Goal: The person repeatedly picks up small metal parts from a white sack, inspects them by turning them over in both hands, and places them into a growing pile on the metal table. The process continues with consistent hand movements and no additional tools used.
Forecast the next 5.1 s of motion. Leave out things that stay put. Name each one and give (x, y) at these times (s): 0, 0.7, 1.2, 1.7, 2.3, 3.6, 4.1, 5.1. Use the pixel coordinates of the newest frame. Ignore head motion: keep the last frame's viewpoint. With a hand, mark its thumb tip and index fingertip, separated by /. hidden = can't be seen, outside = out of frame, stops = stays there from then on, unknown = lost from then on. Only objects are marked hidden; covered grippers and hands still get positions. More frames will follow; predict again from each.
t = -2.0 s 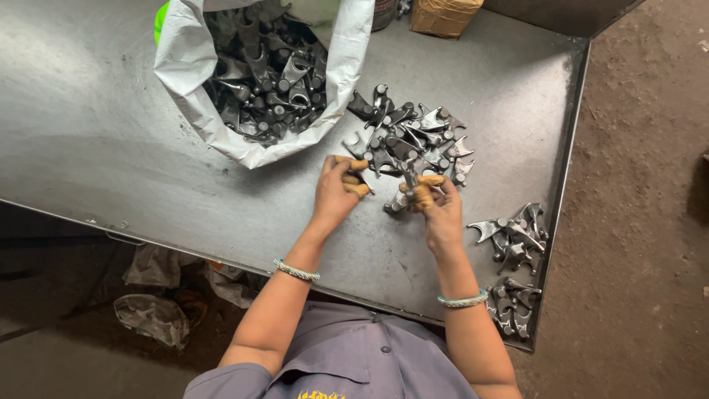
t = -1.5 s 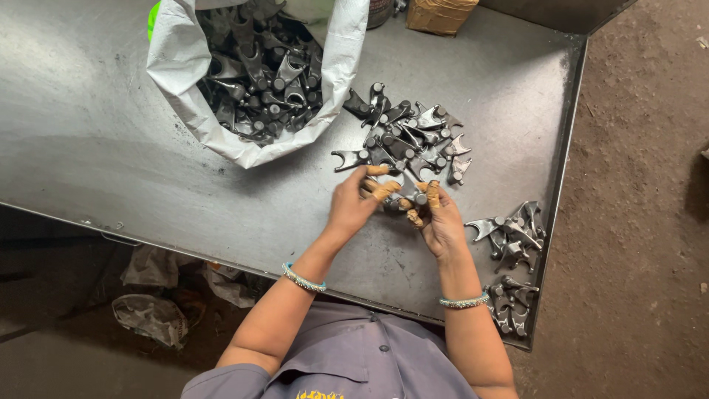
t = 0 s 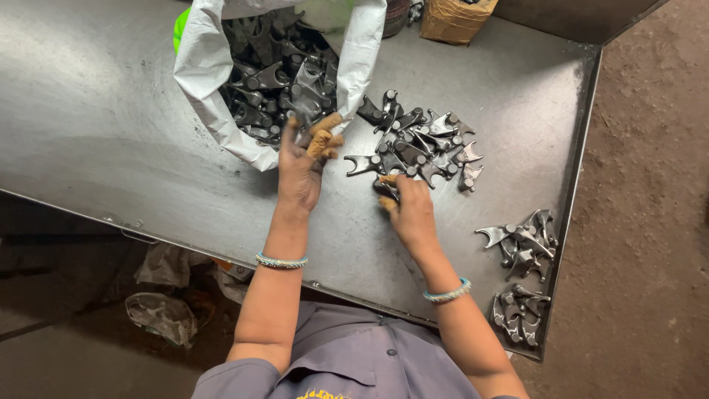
grey metal shift fork: (385, 190) (414, 200) (413, 209) (316, 134) hidden hidden hidden hidden
grey metal shift fork: (363, 165) (368, 168) (384, 182) (384, 182) (388, 196) (445, 183) (426, 189) hidden
dark metal shift fork: hidden hidden hidden hidden hidden (428, 166) (428, 166) (446, 206)
left hand: (328, 140)/(314, 119) (369, 183)/(366, 157) (385, 212)/(372, 186) (320, 140)/(314, 126) (421, 133)/(403, 84) (429, 179)/(428, 173) (423, 182)/(421, 176) (428, 200)/(430, 192)
right hand: (383, 201)/(390, 183) (408, 209)/(423, 191) (420, 208)/(418, 191) (380, 191)/(397, 167) (385, 206)/(387, 187) (456, 179)/(460, 157) (434, 188)/(433, 184) (465, 197)/(454, 201)

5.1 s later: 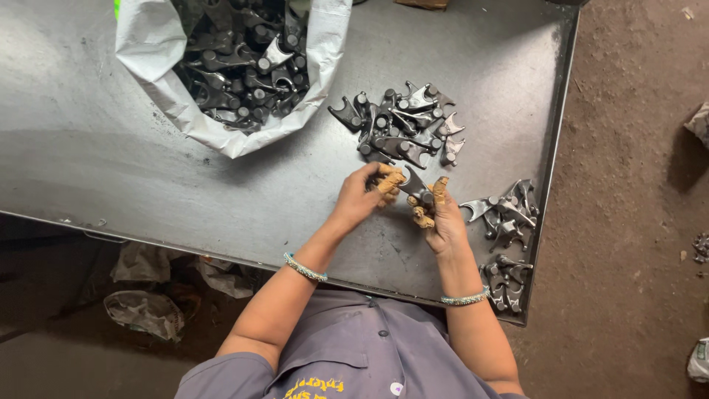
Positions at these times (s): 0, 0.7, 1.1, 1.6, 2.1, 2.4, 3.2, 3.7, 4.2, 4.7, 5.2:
dark metal shift fork: (346, 114) (348, 117) (354, 131) (355, 156) (379, 183) (360, 185) hidden hidden hidden hidden hidden
left hand: (395, 182)/(398, 173) (351, 125)/(347, 105) (354, 143)/(357, 113) (356, 169)/(355, 141) (386, 205)/(377, 165) (382, 189)/(379, 170) (365, 168)/(365, 145) (372, 158)/(371, 154) (331, 123)/(320, 105) (376, 160)/(373, 154) (336, 109)/(318, 86)
right hand: (437, 176)/(424, 182) (362, 171)/(366, 147) (384, 203)/(387, 184) (385, 179)/(381, 163) (406, 201)/(411, 183) (393, 183)/(392, 170) (404, 169)/(413, 142) (389, 164)/(388, 160) (377, 179)/(386, 164) (400, 161)/(388, 164) (408, 126)/(414, 98)

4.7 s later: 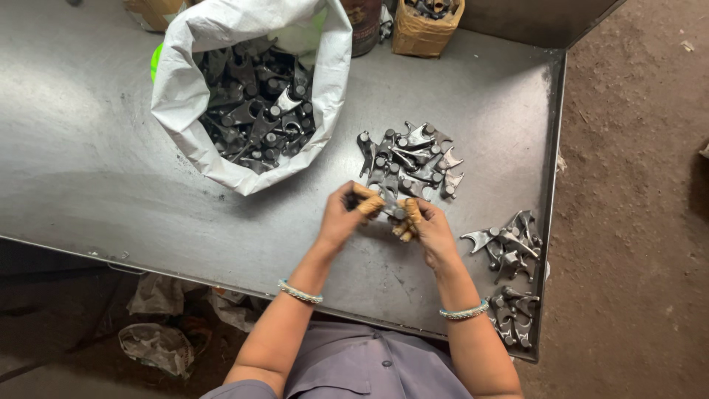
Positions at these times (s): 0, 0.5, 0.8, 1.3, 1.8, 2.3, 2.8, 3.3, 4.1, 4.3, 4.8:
grey metal shift fork: hidden (420, 160) (416, 181) (402, 204) hidden hidden hidden hidden hidden hidden hidden
grey metal shift fork: hidden hidden hidden (414, 184) (406, 185) (406, 204) (392, 202) hidden hidden hidden hidden
grey metal shift fork: hidden hidden hidden hidden hidden (424, 169) (424, 169) (415, 195) (414, 207) (414, 210) (294, 132)
shiny metal shift fork: (452, 183) (452, 183) (452, 183) (452, 183) (452, 183) (452, 183) (452, 183) (452, 183) (452, 183) (452, 183) (442, 169)
left hand: (380, 197)/(378, 191) (341, 151)/(325, 132) (385, 187)/(376, 159) (391, 199)/(392, 190) (337, 157)/(335, 141) (390, 198)/(393, 192) (390, 194)/(386, 189) (348, 154)/(338, 138) (400, 195)/(403, 182) (404, 195)/(402, 189) (313, 130)/(299, 121)
right hand: (403, 197)/(393, 200) (410, 164)/(414, 139) (425, 184)/(433, 164) (421, 184)/(398, 196) (398, 191)/(407, 173) (420, 202)/(418, 178) (401, 203)/(400, 193) (419, 210)/(426, 182) (426, 208)/(414, 204) (425, 206)/(411, 204) (424, 170)/(439, 157)

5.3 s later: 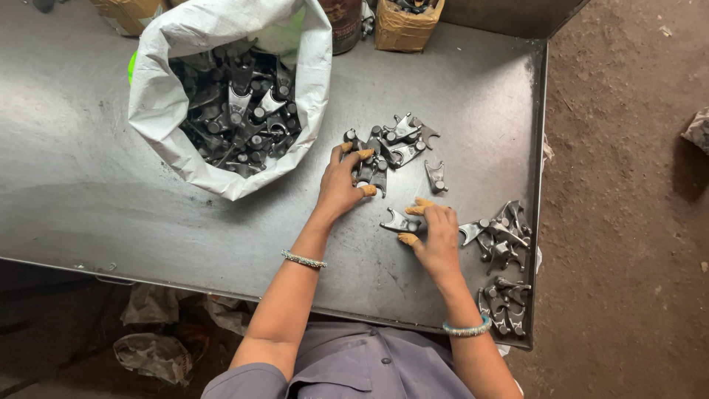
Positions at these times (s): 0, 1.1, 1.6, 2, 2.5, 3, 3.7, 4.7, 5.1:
shiny metal shift fork: (401, 223) (293, 142) hidden hidden hidden hidden hidden hidden hidden
shiny metal shift fork: (435, 176) (439, 179) (385, 213) (385, 210) (348, 183) hidden hidden hidden hidden
dark metal shift fork: (379, 177) (379, 177) (379, 177) (379, 177) (380, 199) (402, 203) (385, 215) hidden hidden
dark metal shift fork: (364, 174) (364, 174) (364, 174) (364, 174) (364, 174) (364, 174) (364, 174) (377, 227) (355, 226)
dark metal shift fork: (352, 142) (352, 142) (352, 142) (352, 142) (352, 142) (359, 152) (372, 190) stops
left hand: (378, 191)/(372, 146) (291, 151)/(278, 140) (365, 189)/(345, 165) (351, 192)/(338, 170) (356, 180)/(349, 181) (376, 176)/(353, 122) (394, 221)/(392, 206) (371, 206)/(357, 185) (375, 213)/(374, 206)
right hand: (401, 237)/(411, 214) (430, 188)/(443, 175) (401, 210)/(420, 199) (368, 223)/(395, 199) (377, 212)/(397, 179) (390, 206)/(401, 187) (399, 206)/(401, 196) (403, 213)/(405, 194) (381, 208)/(382, 190)

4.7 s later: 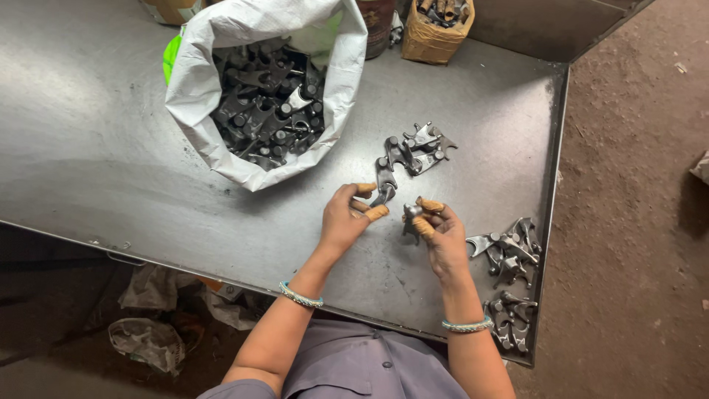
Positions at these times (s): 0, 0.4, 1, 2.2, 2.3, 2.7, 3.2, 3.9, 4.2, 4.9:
dark metal shift fork: (411, 219) (386, 211) hidden hidden hidden hidden hidden hidden hidden hidden
grey metal shift fork: (384, 175) (384, 175) (384, 175) (398, 202) (391, 206) (311, 110) hidden hidden hidden hidden
grey metal shift fork: (395, 152) (395, 152) (395, 152) (395, 152) (395, 152) (395, 152) (379, 150) (370, 164) stops
dark metal shift fork: hidden hidden hidden (404, 154) (404, 154) (411, 158) (405, 200) (433, 198) (380, 190) hidden
grey metal shift fork: (428, 161) (428, 161) (428, 161) (428, 161) (428, 161) (427, 165) (427, 171) (421, 192) (419, 201) (432, 213)
brownish metal shift fork: (444, 143) (444, 143) (444, 143) (444, 143) (444, 143) (444, 143) (442, 142) (433, 173) stops
left hand: (385, 209)/(373, 187) (389, 215)/(387, 209) (366, 193)/(358, 172) (389, 215)/(384, 178) (399, 218)/(400, 193) (306, 118)/(300, 105) (440, 159)/(448, 124) (416, 178)/(418, 163) (400, 184)/(395, 187) (402, 207)/(389, 173)
right hand: (416, 218)/(419, 200) (394, 212)/(397, 194) (394, 207)/(400, 187) (400, 207)/(409, 184) (400, 210)/(405, 185) (403, 179)/(415, 147) (401, 211)/(416, 185) (460, 193)/(437, 187) (425, 200)/(434, 189) (443, 208)/(439, 183)

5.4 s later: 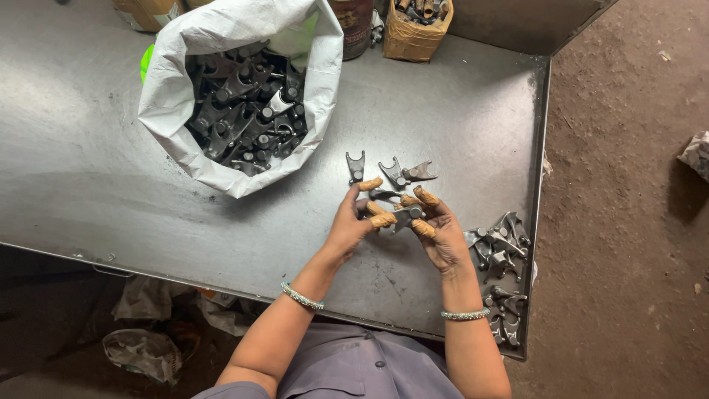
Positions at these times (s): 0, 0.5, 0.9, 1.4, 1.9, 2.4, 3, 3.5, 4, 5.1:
grey metal shift fork: (407, 216) (409, 214) (392, 213) (326, 171) (253, 125) stops
shiny metal shift fork: (393, 173) (393, 173) (393, 173) (396, 193) (421, 210) (463, 200) (504, 215) stops
brownish metal shift fork: (419, 172) (419, 172) (419, 172) (419, 172) (419, 172) (419, 172) (414, 171) (404, 214) (395, 208) (396, 214)
dark metal shift fork: (384, 195) (384, 195) (384, 195) (384, 195) (384, 195) (383, 198) (377, 200) (367, 217) (365, 219) (392, 244)
left hand: (385, 219)/(376, 182) (385, 212)/(378, 180) (381, 203)/(371, 175) (325, 161)/(287, 135) (413, 215)/(409, 198) (384, 199)/(376, 182) (390, 224)/(389, 217) (391, 223)/(390, 200) (387, 214)/(386, 208) (379, 204)/(387, 214)
right hand: (415, 218)/(417, 189) (412, 218)/(409, 195) (406, 209)/(401, 211) (393, 208)/(405, 195) (443, 199)/(427, 203) (463, 210)/(477, 206) (410, 180)/(414, 153) (420, 208)/(419, 180) (403, 201)/(400, 199) (400, 225)/(401, 199)

